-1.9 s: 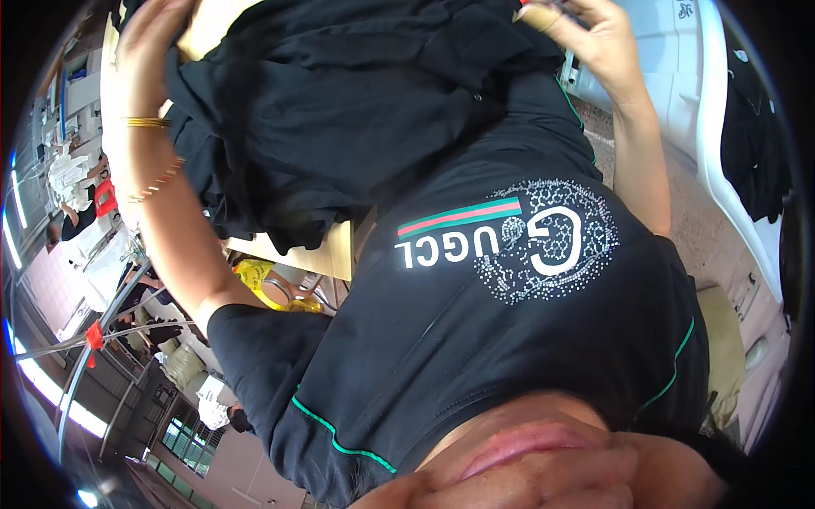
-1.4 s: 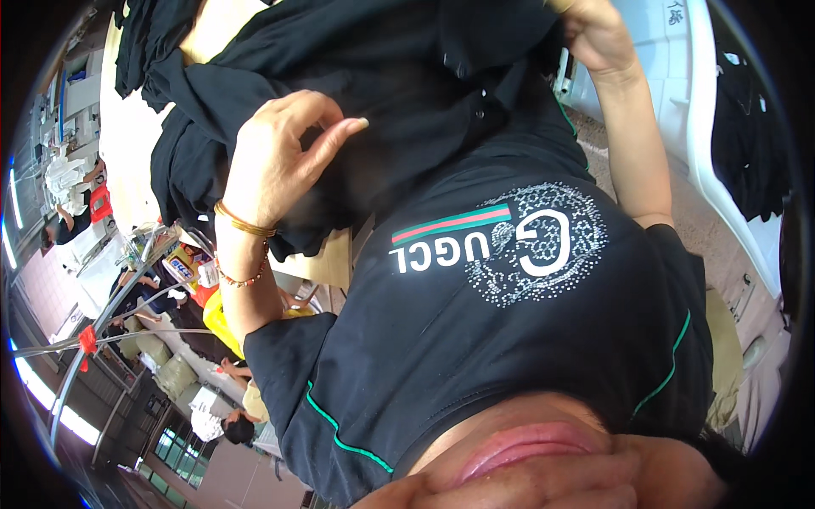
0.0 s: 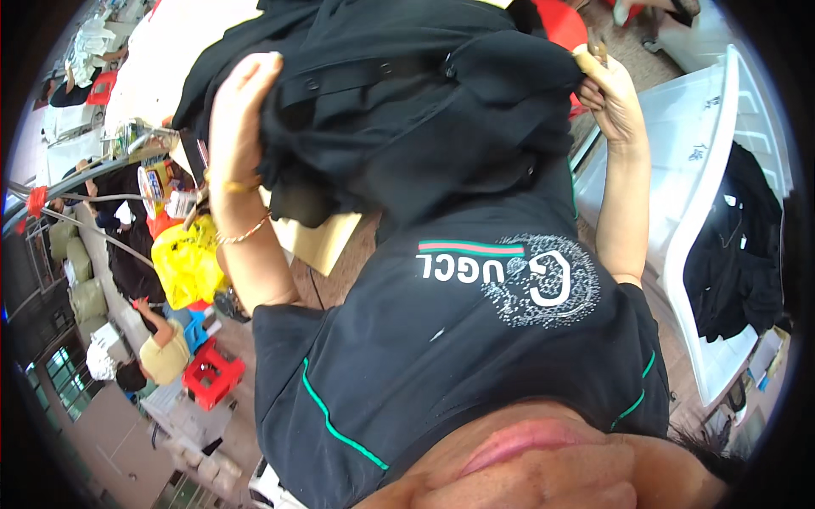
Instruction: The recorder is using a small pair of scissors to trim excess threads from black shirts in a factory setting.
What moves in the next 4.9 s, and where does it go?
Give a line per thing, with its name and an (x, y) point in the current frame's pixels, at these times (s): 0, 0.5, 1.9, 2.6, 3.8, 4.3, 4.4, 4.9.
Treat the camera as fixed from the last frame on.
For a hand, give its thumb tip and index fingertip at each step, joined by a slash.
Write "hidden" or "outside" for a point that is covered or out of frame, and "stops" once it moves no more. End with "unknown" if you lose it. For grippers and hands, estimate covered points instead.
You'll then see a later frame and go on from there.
black button-up shirt: (407, 108) (392, 131) (412, 129) (455, 117) (408, 113) (374, 132) (366, 137) (357, 146)
small thread snips: (600, 53) (590, 88) hidden (581, 47) (462, 51) (416, 65) (412, 66) (369, 85)
left hand: (268, 67)/(275, 66) (271, 80)/(265, 72) (371, 104)/(362, 85) (414, 60)/(428, 53) (376, 79)/(384, 44) (351, 85)/(374, 74) (337, 96)/(361, 84) (313, 107)/(324, 87)
right hand: (585, 56)/(573, 51) (555, 75)/(560, 53) (447, 67)/(432, 38) (541, 62)/(543, 54) (446, 73)/(429, 27) (419, 80)/(394, 44) (415, 77)/(392, 47) (377, 105)/(342, 65)

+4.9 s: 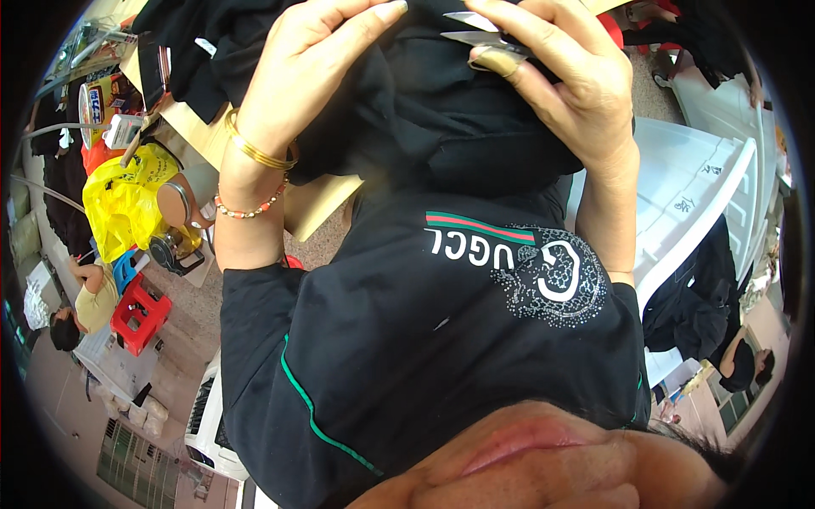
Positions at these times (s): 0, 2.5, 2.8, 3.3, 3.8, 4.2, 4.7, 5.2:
black button-up shirt: (427, 95) (506, 100) (468, 74) (492, 81) (470, 88) (466, 87) (466, 103) (467, 107)
small thread snips: (490, 34) (587, 114) (586, 79) (604, 141) (575, 93) (610, 83) (611, 102) (560, 51)
left hand: (363, 21)/(382, 3) (469, 86)/(455, 64) outside outside outside outside (416, 3)/outside (466, 38)/(475, 25)
right hand: (481, 60)/outside (575, 112)/(576, 90) (566, 70)/(579, 44) (573, 135)/(582, 130) (552, 92)/(564, 48) (590, 85)/(592, 65) (586, 109)/(583, 78) (540, 68)/(540, 27)

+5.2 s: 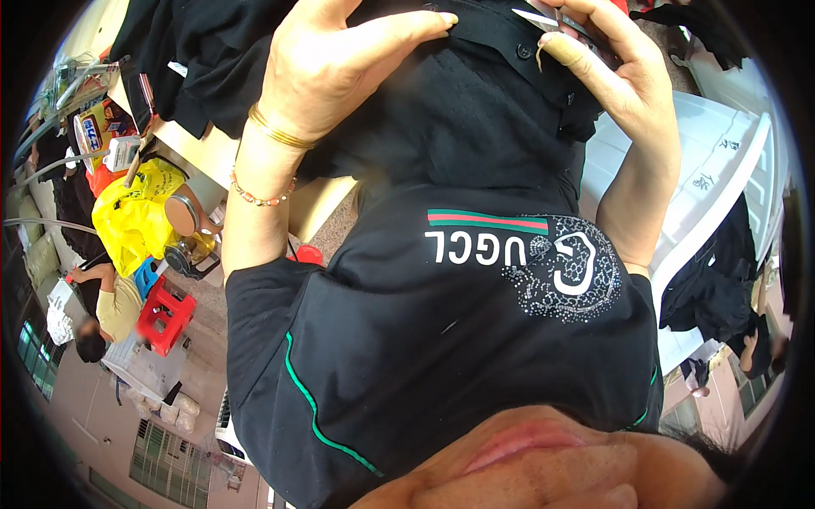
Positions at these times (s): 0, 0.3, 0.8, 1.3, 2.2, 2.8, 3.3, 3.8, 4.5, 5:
black button-up shirt: (465, 95) (466, 93) (462, 98) (471, 104) (527, 109) (526, 127) (531, 131) (529, 120) (571, 122) (541, 109)
small thread snips: (563, 28) (530, 16) (480, 17) (473, 17) (547, 54) (576, 73) (578, 77) (612, 95) (647, 117) (608, 80)
left hand: (456, 21)/(461, 6) (440, 27)/(448, 12) (407, 6)/outside (401, 3)/outside (527, 67)/(526, 20) (499, 44)/(507, 30) (493, 36)/(490, 24) (488, 35)/(498, 18) (605, 49)/(600, 65) (574, 30)/(571, 45)
right hand: (541, 48)/(537, 2) (523, 39)/outside (486, 38)/outside (499, 40)/outside (615, 41)/(614, 6) (566, 88)/(564, 50) (572, 93)/(571, 52) (629, 67)/(632, 40) (623, 115)/(649, 77) (597, 93)/(613, 58)

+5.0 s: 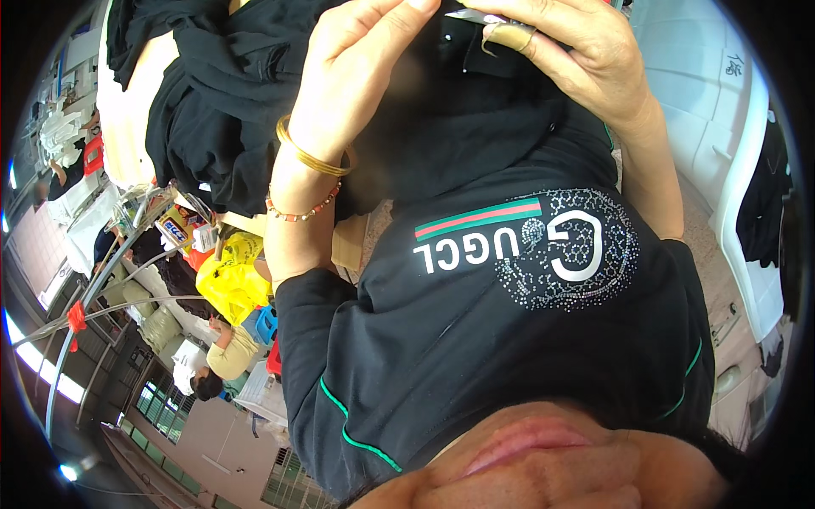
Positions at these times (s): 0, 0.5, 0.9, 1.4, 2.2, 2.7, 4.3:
black button-up shirt: (452, 95) (430, 86) (427, 78) (426, 86) (421, 77) (382, 93) (402, 99)
small thread snips: (490, 18) outside outside outside outside (339, 3) hidden
left hand: (417, 2)/(441, 12) (351, 23)/(353, 23) (308, 18)/outside (319, 26)/outside (314, 26)/(321, 2) (278, 32)/(296, 21) outside
right hand: (495, 38)/outside outside outside (401, 15)/outside outside (340, 23)/outside (557, 42)/(549, 15)

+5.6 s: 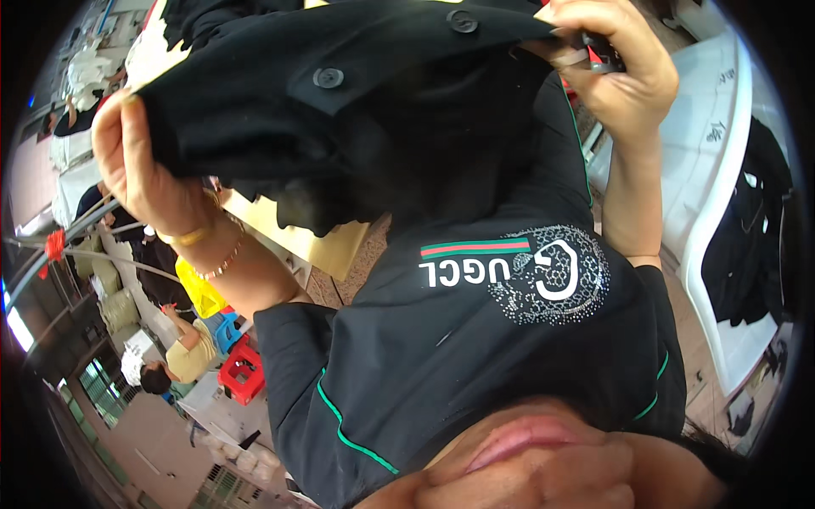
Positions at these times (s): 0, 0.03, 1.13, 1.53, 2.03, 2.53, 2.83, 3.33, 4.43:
black button-up shirt: (382, 108) (374, 108) (386, 129) (437, 122) (424, 116) (434, 125) (437, 129) (427, 131) (426, 139)
small thread snips: (586, 55) (566, 49) (491, 71) (500, 75) (492, 73) (478, 61) (483, 57) (462, 61) (428, 75)
left hand: (141, 101)/(146, 90) (150, 94)/(155, 84) (289, 139)/(301, 118) (404, 87)/(398, 55) (389, 79)/(383, 71) (408, 89)/(397, 67) (399, 88)/(389, 76) (380, 79)/(374, 66) (380, 78)/(372, 72)
right hand: (517, 44)/(536, 23) (505, 41)/(514, 20) (461, 67)/(459, 52) (467, 73)/(471, 58) (460, 75)/(459, 56) (453, 76)/(450, 37) (457, 71)/(458, 35) (443, 76)/(436, 39) (416, 89)/(403, 57)

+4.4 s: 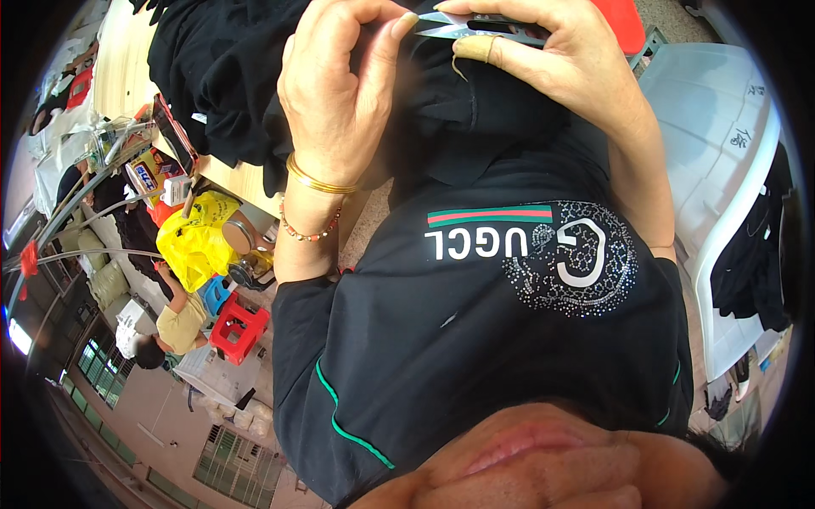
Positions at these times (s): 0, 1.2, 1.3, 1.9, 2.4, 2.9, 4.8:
black button-up shirt: (452, 102) (480, 76) (466, 78) (452, 63) (454, 65) (452, 87) (401, 86)
small thread snips: (474, 27) (600, 19) (594, 20) (563, 1) (552, 5) outside hidden
left hand: (402, 23)/(393, 15) (461, 2)/outside outside outside outside (380, 26)/(387, 7) unknown
right hand: (456, 42)/outside (572, 23)/outside (569, 25)/outside (535, 20)/outside (526, 19)/outside (512, 17)/outside (628, 42)/(636, 18)

